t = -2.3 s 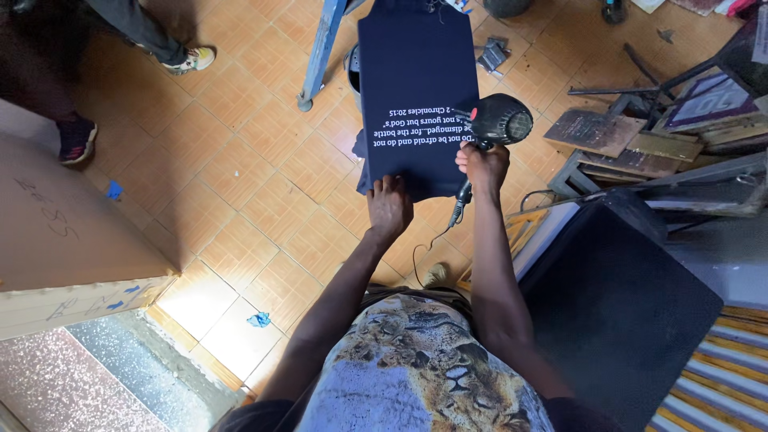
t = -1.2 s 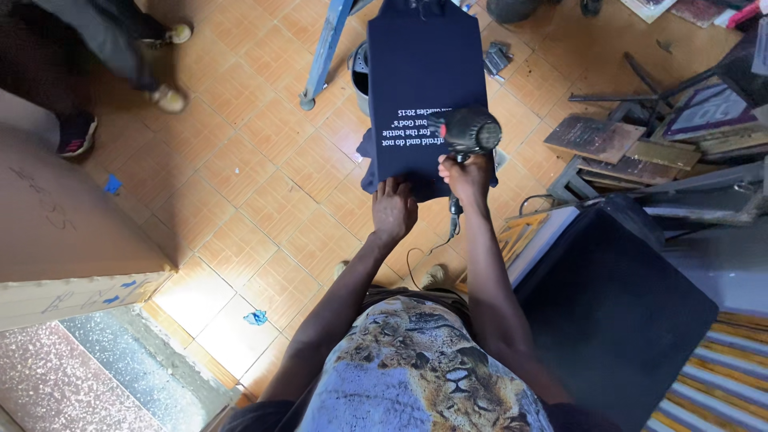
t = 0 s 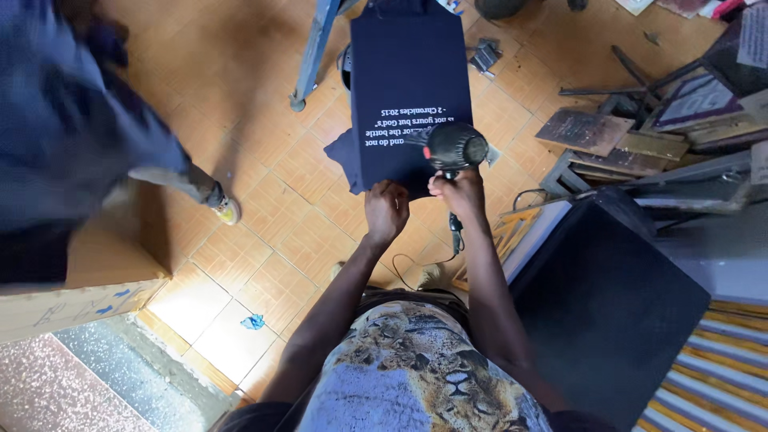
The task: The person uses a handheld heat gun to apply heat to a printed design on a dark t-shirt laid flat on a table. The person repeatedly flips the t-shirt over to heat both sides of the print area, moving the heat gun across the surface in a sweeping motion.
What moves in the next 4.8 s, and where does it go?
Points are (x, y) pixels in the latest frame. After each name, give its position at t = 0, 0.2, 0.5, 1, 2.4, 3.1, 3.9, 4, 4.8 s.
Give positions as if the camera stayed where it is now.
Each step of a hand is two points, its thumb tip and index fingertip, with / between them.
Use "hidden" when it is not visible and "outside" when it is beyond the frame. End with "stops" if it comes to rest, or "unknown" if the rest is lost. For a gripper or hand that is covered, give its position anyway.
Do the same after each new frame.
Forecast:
black hair dryer (heat gun): (452, 146) (488, 145) (484, 142) (390, 139) (397, 123) (478, 138) (445, 159) (460, 157) (458, 157)
left hand: (401, 197)/(405, 198) (407, 198)/(412, 199) (405, 196)/(408, 192) (388, 197)/(393, 194) (391, 195)/(396, 181) (393, 192)/(394, 176) (386, 179)/(370, 154) (397, 173)/(375, 146) (423, 188)/(426, 183)
right hand: (432, 180)/(434, 181) (466, 174)/(463, 182) (460, 174)/(462, 179) (386, 173)/(388, 181) (387, 155)/(385, 163) (451, 165)/(452, 172) (434, 188)/(447, 190) (447, 185)/(459, 190) (446, 186)/(456, 189)

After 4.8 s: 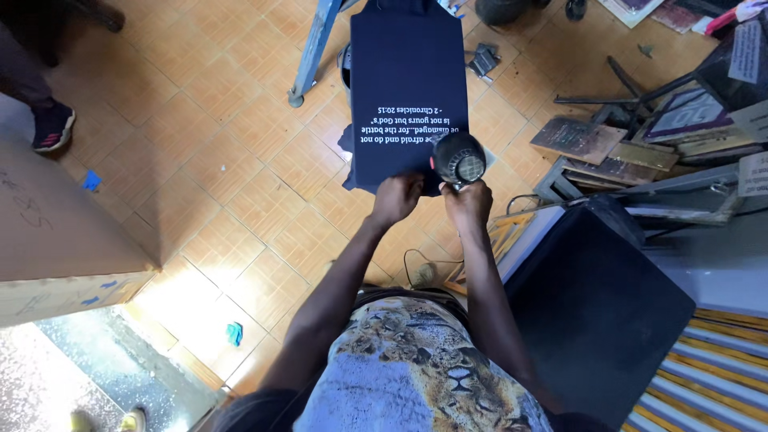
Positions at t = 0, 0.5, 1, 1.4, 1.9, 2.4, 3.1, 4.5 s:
black hair dryer (heat gun): (457, 158) (458, 153) (440, 163) (445, 176) (446, 184) (462, 182) (490, 151) (425, 141)
navy t-shirt with white text: (409, 102) (406, 102) (306, 88) (217, 34) outside hidden hidden hidden
navy t-shirt with white text: hidden hidden (673, 12) (637, 36) (559, 64) (464, 91) (402, 99) (402, 99)
left hand: (421, 188)/(425, 183) (401, 190)/(408, 180) (409, 171)/(420, 174) (427, 179)/(432, 173) (435, 165)/(439, 175) (449, 156)/(457, 172) (469, 191)/(471, 170) (412, 174)/(415, 166)
right hand: (445, 186)/(454, 190) (431, 181)/(432, 188) (416, 186)/(421, 181) (424, 186)/(435, 177) (423, 193)/(435, 184) (435, 198)/(446, 190) (467, 177)/(473, 183) (412, 173)/(414, 174)

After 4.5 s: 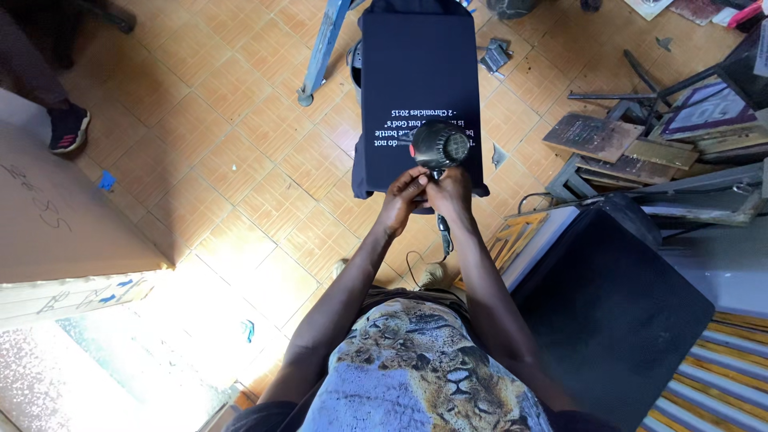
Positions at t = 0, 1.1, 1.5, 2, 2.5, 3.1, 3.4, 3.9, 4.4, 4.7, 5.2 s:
black hair dryer (heat gun): (438, 145) (415, 132) (446, 136) (483, 138) (500, 137) (470, 130) (444, 127) (410, 125) (430, 120) (461, 122) (480, 135)
left hand: (425, 180)/(428, 171) (407, 165)/(412, 154) (432, 168)/(436, 157) (458, 173)/(461, 160) (489, 186)/(484, 154) (461, 183)/(452, 152) (439, 181)/(426, 148) (417, 179)/(396, 148) (428, 173)/(410, 140) (447, 176)/(432, 142) (462, 188)/(451, 156)
right hand: (425, 179)/(427, 178) (404, 164)/(411, 164) (428, 162)/(436, 160) (461, 168)/(464, 168) (478, 168)/(482, 167) (449, 161)/(453, 159) (427, 158)/(431, 156) (401, 158)/(401, 153) (417, 151)/(417, 142) (441, 151)/(444, 146) (458, 167)/(462, 169)

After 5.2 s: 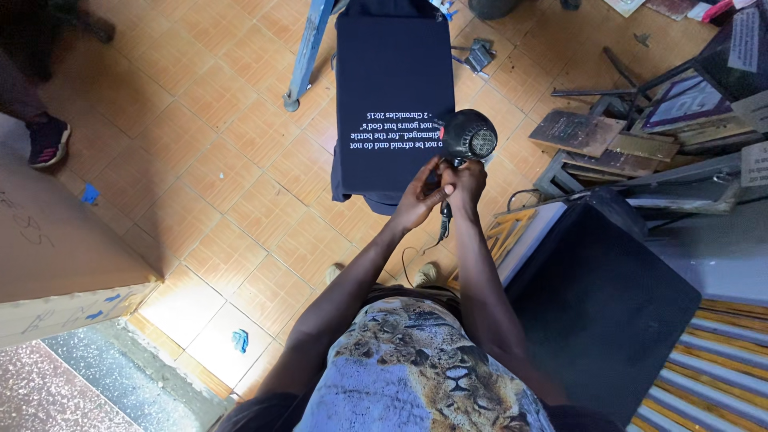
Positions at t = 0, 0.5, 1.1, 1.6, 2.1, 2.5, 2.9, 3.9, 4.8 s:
black hair dryer (heat gun): (467, 134) (410, 135) (424, 146) (475, 153) (396, 159) (427, 162) (466, 157) (420, 153) (414, 155)
left hand: (451, 187)/(439, 156) (388, 168)/(390, 161) (403, 175)/(408, 172) (417, 184)/(411, 177) (378, 193)/(390, 185) (391, 187)/(404, 181) (403, 186)/(416, 183) (372, 178)/(354, 157) (417, 213)/(409, 190)
right hand: (446, 167)/(450, 168) (394, 167)/(396, 162) (412, 171)/(413, 169) (451, 183)/(451, 190) (384, 184)/(389, 177) (408, 192)/(410, 192) (440, 188)/(438, 192) (405, 183)/(405, 189) (403, 190)/(404, 191)

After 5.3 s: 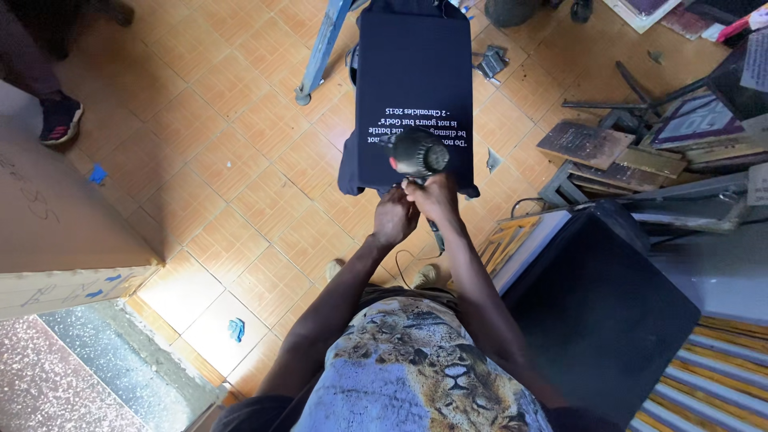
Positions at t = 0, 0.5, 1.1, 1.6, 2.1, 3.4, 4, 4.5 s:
black hair dryer (heat gun): (418, 154) (485, 156) (407, 156) (469, 153) (463, 151) (444, 178) (448, 186) (466, 180)
navy t-shirt with white text: (414, 102) (414, 102) (414, 102) (414, 102) (412, 104) (243, 53) outside hidden
navy t-shirt with white text: hidden hidden hidden hidden hidden (641, 45) (579, 82) (489, 90)
left hand: (416, 204)/(413, 202) (413, 203)/(414, 193) (406, 201)/(404, 200) (405, 202)/(407, 192) (413, 210)/(415, 205) (422, 183)/(427, 189) (440, 195)/(441, 179) (451, 173)/(451, 184)
right hand: (405, 185)/(406, 191) (459, 182)/(456, 188) (401, 181)/(404, 183) (443, 183)/(442, 188) (439, 180)/(438, 186) (423, 196)/(432, 187) (430, 204)/(436, 192) (444, 203)/(446, 198)

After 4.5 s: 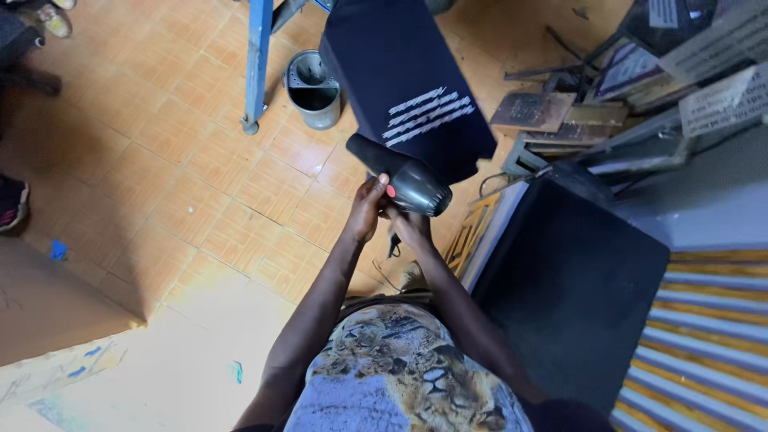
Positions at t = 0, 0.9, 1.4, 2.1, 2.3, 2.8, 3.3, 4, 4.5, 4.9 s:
black hair dryer (heat gun): (406, 179) (437, 140) (409, 140) (359, 141) (342, 143) (310, 147) (354, 140) (418, 135) (407, 138) (387, 135)
navy t-shirt with white text: (408, 86) (335, 112) stops
left hand: (386, 176)/(391, 186) (426, 183)/(427, 166) (406, 184)/(405, 166) (357, 186)/(361, 167) (342, 188)/(345, 169) (314, 188)/(317, 172) (341, 189)/(338, 176) (361, 202)/(351, 185) (363, 206)/(353, 187) (364, 209)/(355, 189)
right hand: (391, 206)/(392, 201) (425, 180)/(430, 176) (406, 177)/(405, 173) (360, 180)/(360, 172) (347, 182)/(349, 174) (320, 185)/(322, 178) (347, 180)/(349, 174) (398, 171)/(404, 161) (387, 173)/(394, 162) (367, 171)/(374, 159)

